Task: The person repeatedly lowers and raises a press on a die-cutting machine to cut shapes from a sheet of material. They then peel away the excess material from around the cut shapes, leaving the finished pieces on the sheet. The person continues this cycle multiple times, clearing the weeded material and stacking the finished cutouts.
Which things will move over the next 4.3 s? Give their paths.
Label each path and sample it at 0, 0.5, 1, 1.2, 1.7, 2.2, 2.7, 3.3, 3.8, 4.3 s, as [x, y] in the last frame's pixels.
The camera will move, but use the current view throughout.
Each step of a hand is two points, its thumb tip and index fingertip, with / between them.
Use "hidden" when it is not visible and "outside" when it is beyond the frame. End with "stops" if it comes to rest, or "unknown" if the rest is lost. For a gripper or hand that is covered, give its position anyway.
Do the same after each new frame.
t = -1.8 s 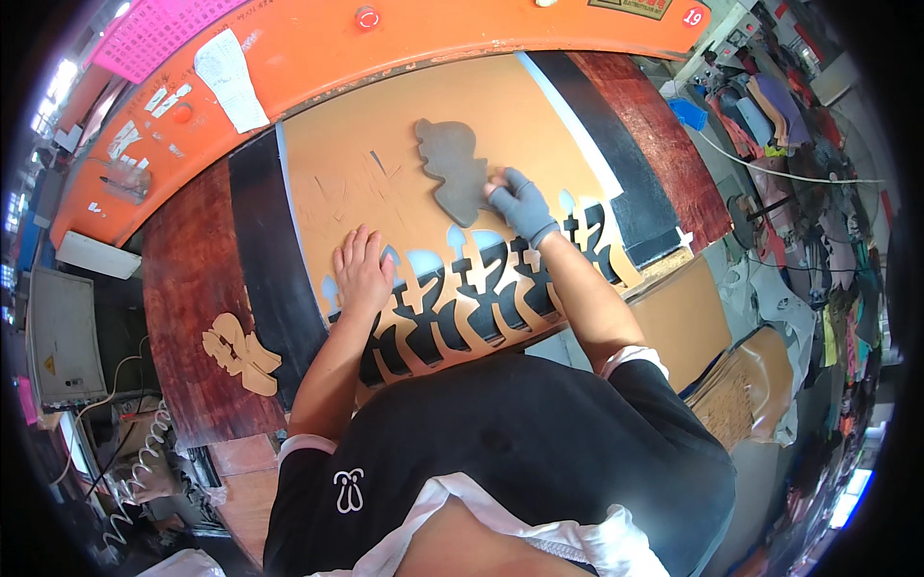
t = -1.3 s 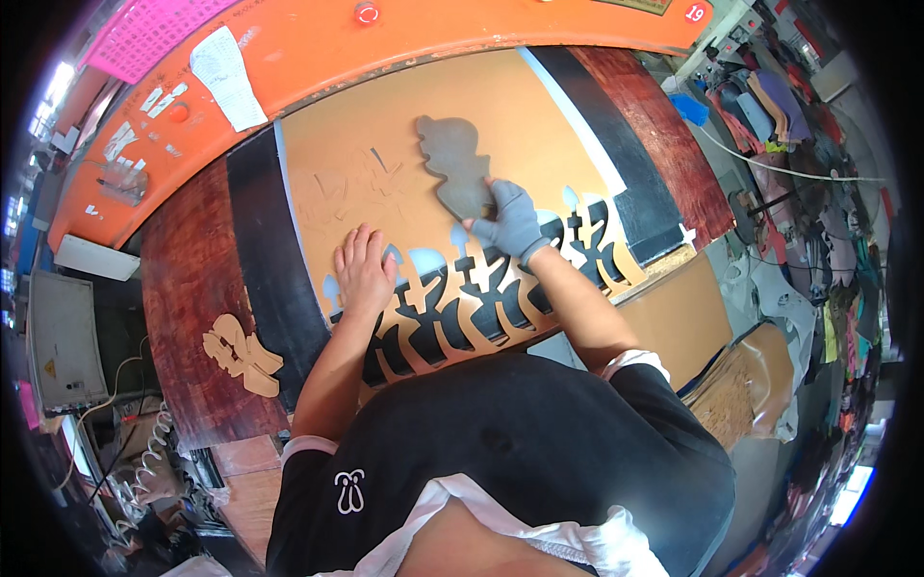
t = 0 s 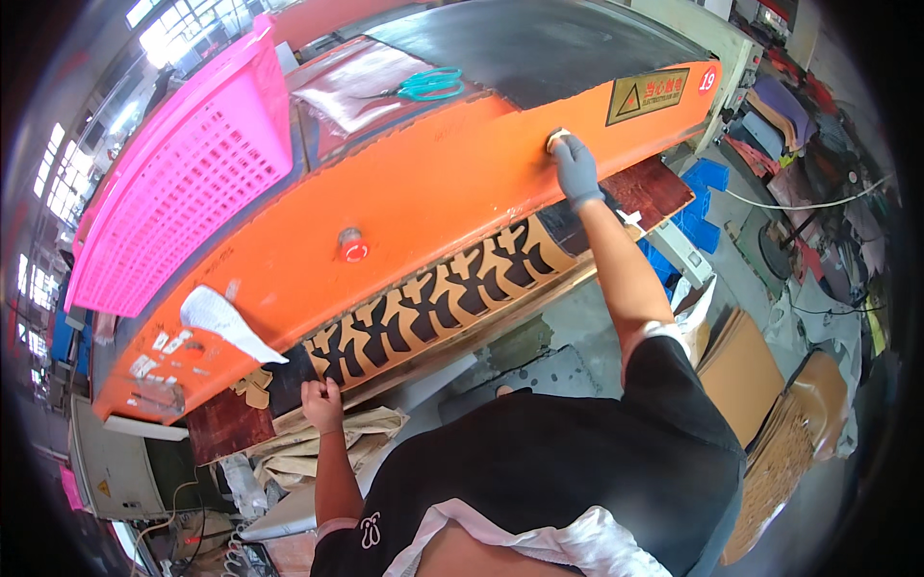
grey metal cutting die: [399, 236] [399, 236] [399, 236] [399, 236] [399, 236] [501, 384] [521, 345] [545, 349] [551, 356] [518, 289]
red wooden sliding table with black mat: [440, 312] [454, 342] [460, 354] [471, 380] [506, 443] [519, 446] [519, 446] [519, 446] [519, 446] [530, 455]
left hand: [328, 382]/[324, 396] [322, 406]/[318, 413] [335, 419]/[331, 431] [361, 463]/[359, 475] [433, 563]/[429, 572] [512, 485]/[499, 468] [510, 486]/[503, 470] [509, 485]/[501, 467] [508, 484]/[500, 466] [487, 569]/[484, 565]
right hand: [563, 152]/[560, 158] [579, 269]/[585, 271] [596, 284]/[598, 282] [627, 314]/[631, 315] [692, 387]/[692, 388] [521, 480]/[542, 438] [572, 432]/[560, 406] [582, 433]/[592, 395] [588, 435]/[606, 398] [685, 436]/[693, 424]

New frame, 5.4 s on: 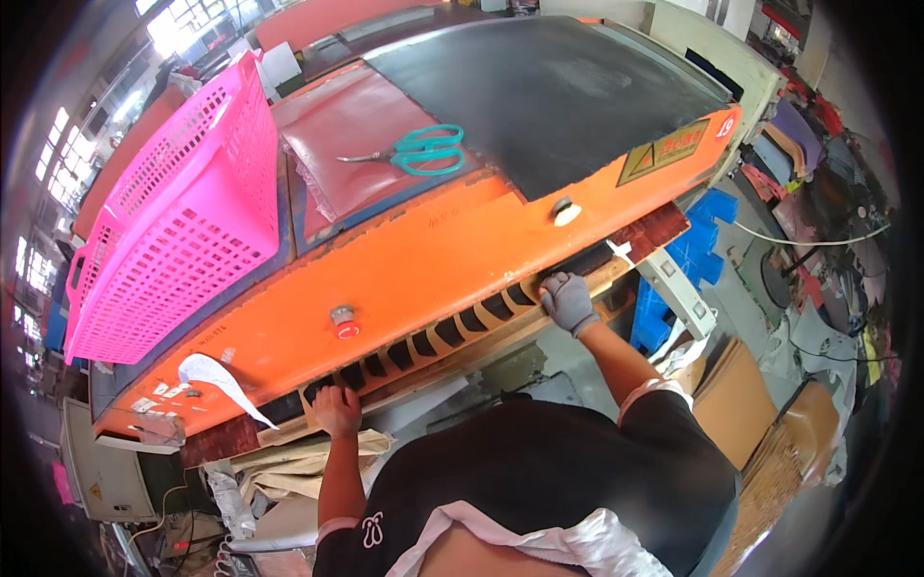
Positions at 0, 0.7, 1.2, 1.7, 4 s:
grey metal cutting die: [483, 243] [483, 243] [483, 243] [528, 374] [669, 372]
red wooden sliding table with black mat: [433, 351] [437, 344] [463, 395] [459, 416] [459, 416]
left hand: [348, 388]/[341, 396] [356, 398]/[350, 404] [419, 518]/[414, 525] [449, 569]/[441, 576] [392, 506]/[398, 498]
right hand: [540, 292]/[548, 290] [567, 302]/[572, 299] [600, 391]/[613, 370] [541, 424]/[552, 384] [416, 513]/[405, 492]

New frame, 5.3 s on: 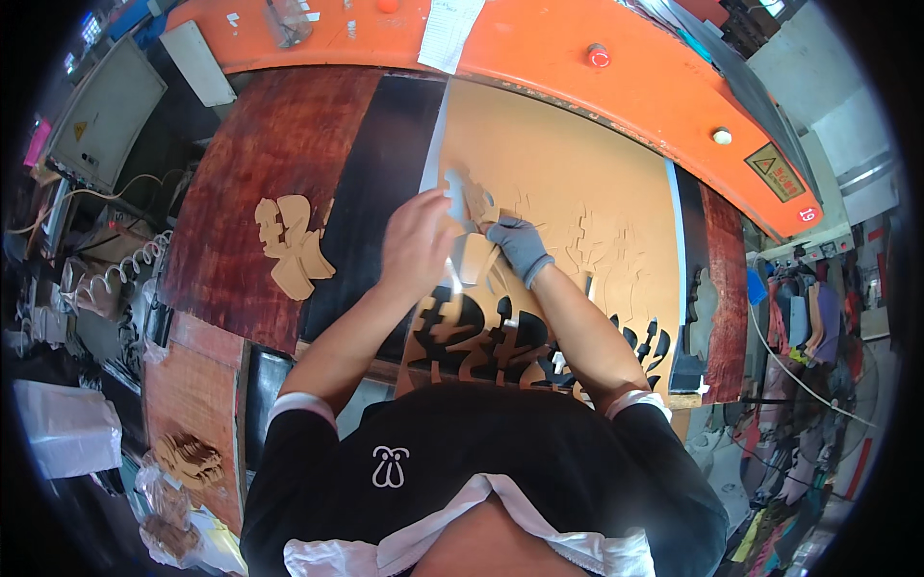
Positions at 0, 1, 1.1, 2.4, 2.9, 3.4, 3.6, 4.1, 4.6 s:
bunch of tan cutout pieces: [474, 224] [632, 240] [588, 240] [509, 225] [522, 222] [605, 239] [708, 294] [588, 232] [582, 243]
left hand: [443, 234]/[441, 207] [477, 260]/[472, 234] [485, 262]/[476, 239] [497, 230]/[500, 219] [497, 231]/[506, 229] [493, 233]/[490, 201] [488, 232]/[488, 203] [548, 237]/[530, 239] [566, 271]/[552, 265]
right hand: [485, 226]/[480, 229] [632, 250]/[632, 255] [587, 250]/[590, 251] [514, 243]/[521, 234] [527, 226]/[532, 222] [623, 233]/[609, 235] [739, 285]/[727, 274] [589, 244]/[591, 244] [582, 258]/[586, 253]

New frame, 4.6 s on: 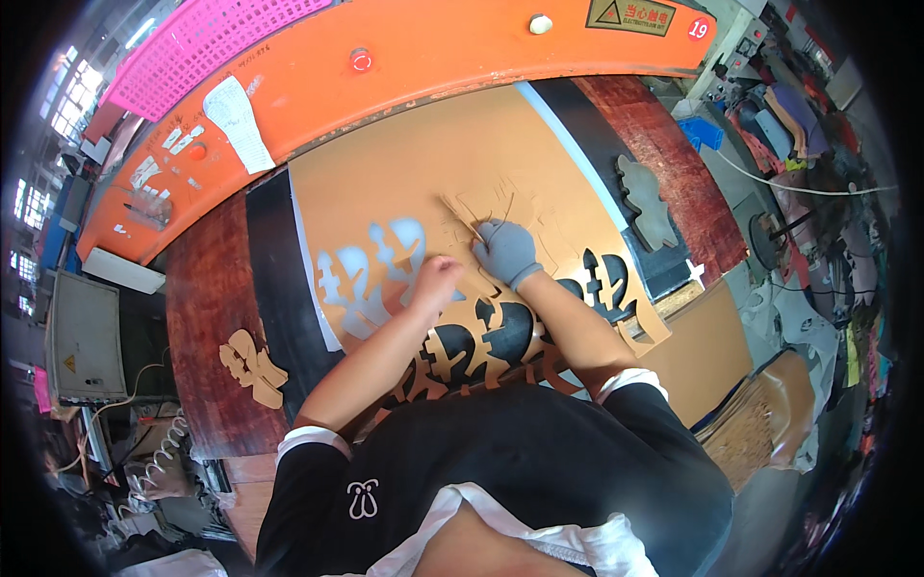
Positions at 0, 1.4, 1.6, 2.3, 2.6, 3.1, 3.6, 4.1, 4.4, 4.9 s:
large tan sheet: [448, 231] [442, 242] [440, 239] [438, 245] [436, 239] [429, 215] [433, 237] [448, 227] stops
bunch of tan cutout pieces: [468, 226] [464, 268] [461, 266] [641, 207] [660, 203] [544, 239] [541, 244] [517, 242] stops
left hand: [465, 262]/[457, 262] [456, 286]/[473, 283] [460, 284]/[474, 282] [445, 283]/[430, 251] [495, 294]/[492, 275] [530, 265]/[537, 280] [524, 261]/[541, 271] [520, 262]/[523, 254] [524, 264]/[523, 251] [505, 263]/[502, 246]
right hand: [476, 240]/[479, 232] [472, 291]/[485, 283] [469, 283]/[483, 278] [654, 198]/[640, 191] [665, 218]/[660, 215] [556, 240]/[562, 244] [550, 244]/[558, 245] [530, 261]/[538, 247] [525, 247]/[536, 248] [521, 257]/[532, 251]

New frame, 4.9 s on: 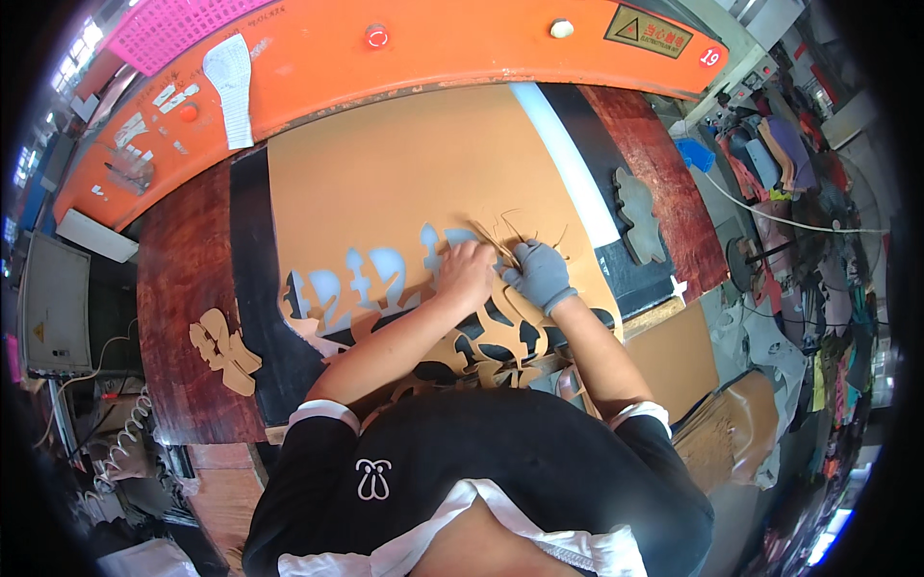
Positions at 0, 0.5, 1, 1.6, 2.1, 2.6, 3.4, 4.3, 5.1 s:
large tan sheet: [430, 228] [427, 232] [408, 224] [408, 224] [408, 224] [408, 224] [408, 224] [408, 224] [435, 248]
bunch of tan cutout pieces: [498, 248] [579, 234] [625, 235] [426, 299] [427, 294] [415, 307] [430, 290] [233, 340] [218, 349]
left hand: [488, 266]/[486, 250] [484, 278]/[477, 244] [531, 288]/[535, 267] [409, 279]/[442, 245] [419, 309]/[444, 261] [426, 306]/[441, 261] [436, 276]/[452, 267] [230, 337]/[232, 335] [408, 376]/[371, 352]
right hand: [504, 263]/[516, 258] [590, 233]/[584, 228] [638, 226]/[629, 217] [490, 260]/[491, 246] [489, 237]/[488, 217] [474, 263]/[468, 240] [459, 259]/[451, 241] [327, 300]/[318, 292] [611, 292]/[616, 277]

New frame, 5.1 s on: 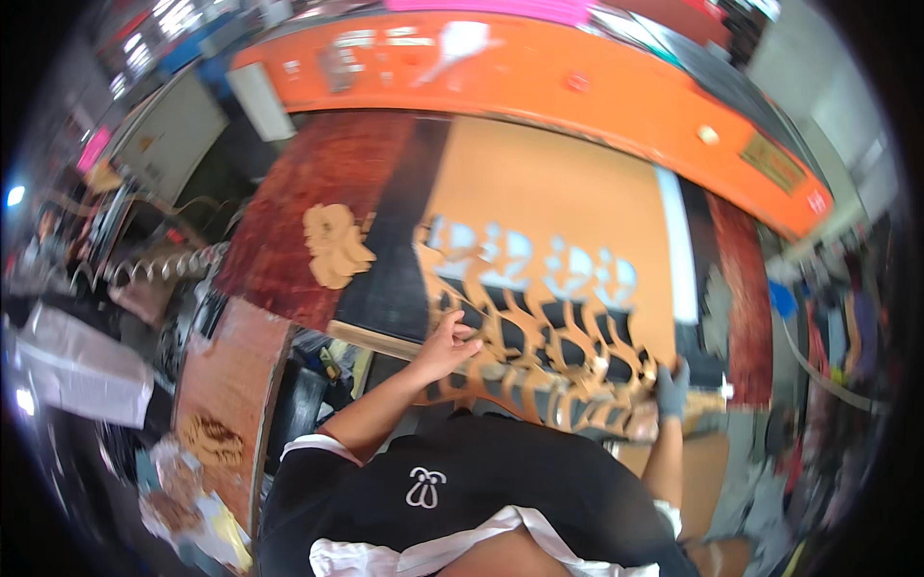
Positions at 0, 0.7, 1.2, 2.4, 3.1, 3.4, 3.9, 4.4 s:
grey metal cutting die: [715, 313] [715, 313] [715, 313] [719, 306] [669, 236] [506, 196] [484, 208] [485, 210]
large tan sheet: [549, 260] [571, 294] [577, 286] [559, 249] stops
left hand: [480, 343]/[459, 313] [462, 439]/[471, 427] [484, 404]/[492, 406] [481, 263]/[484, 235] [441, 277]/[449, 262] [448, 277]/[453, 259] [453, 279]/[455, 262] [470, 186]/[466, 172]
right hand: [662, 366]/[672, 356] [680, 405]/[679, 404] [681, 395]/[696, 385] [707, 323]/[726, 321] [664, 259]/[672, 251] [501, 213]/[519, 214] [508, 216]/[525, 214] [504, 264]/[513, 249]

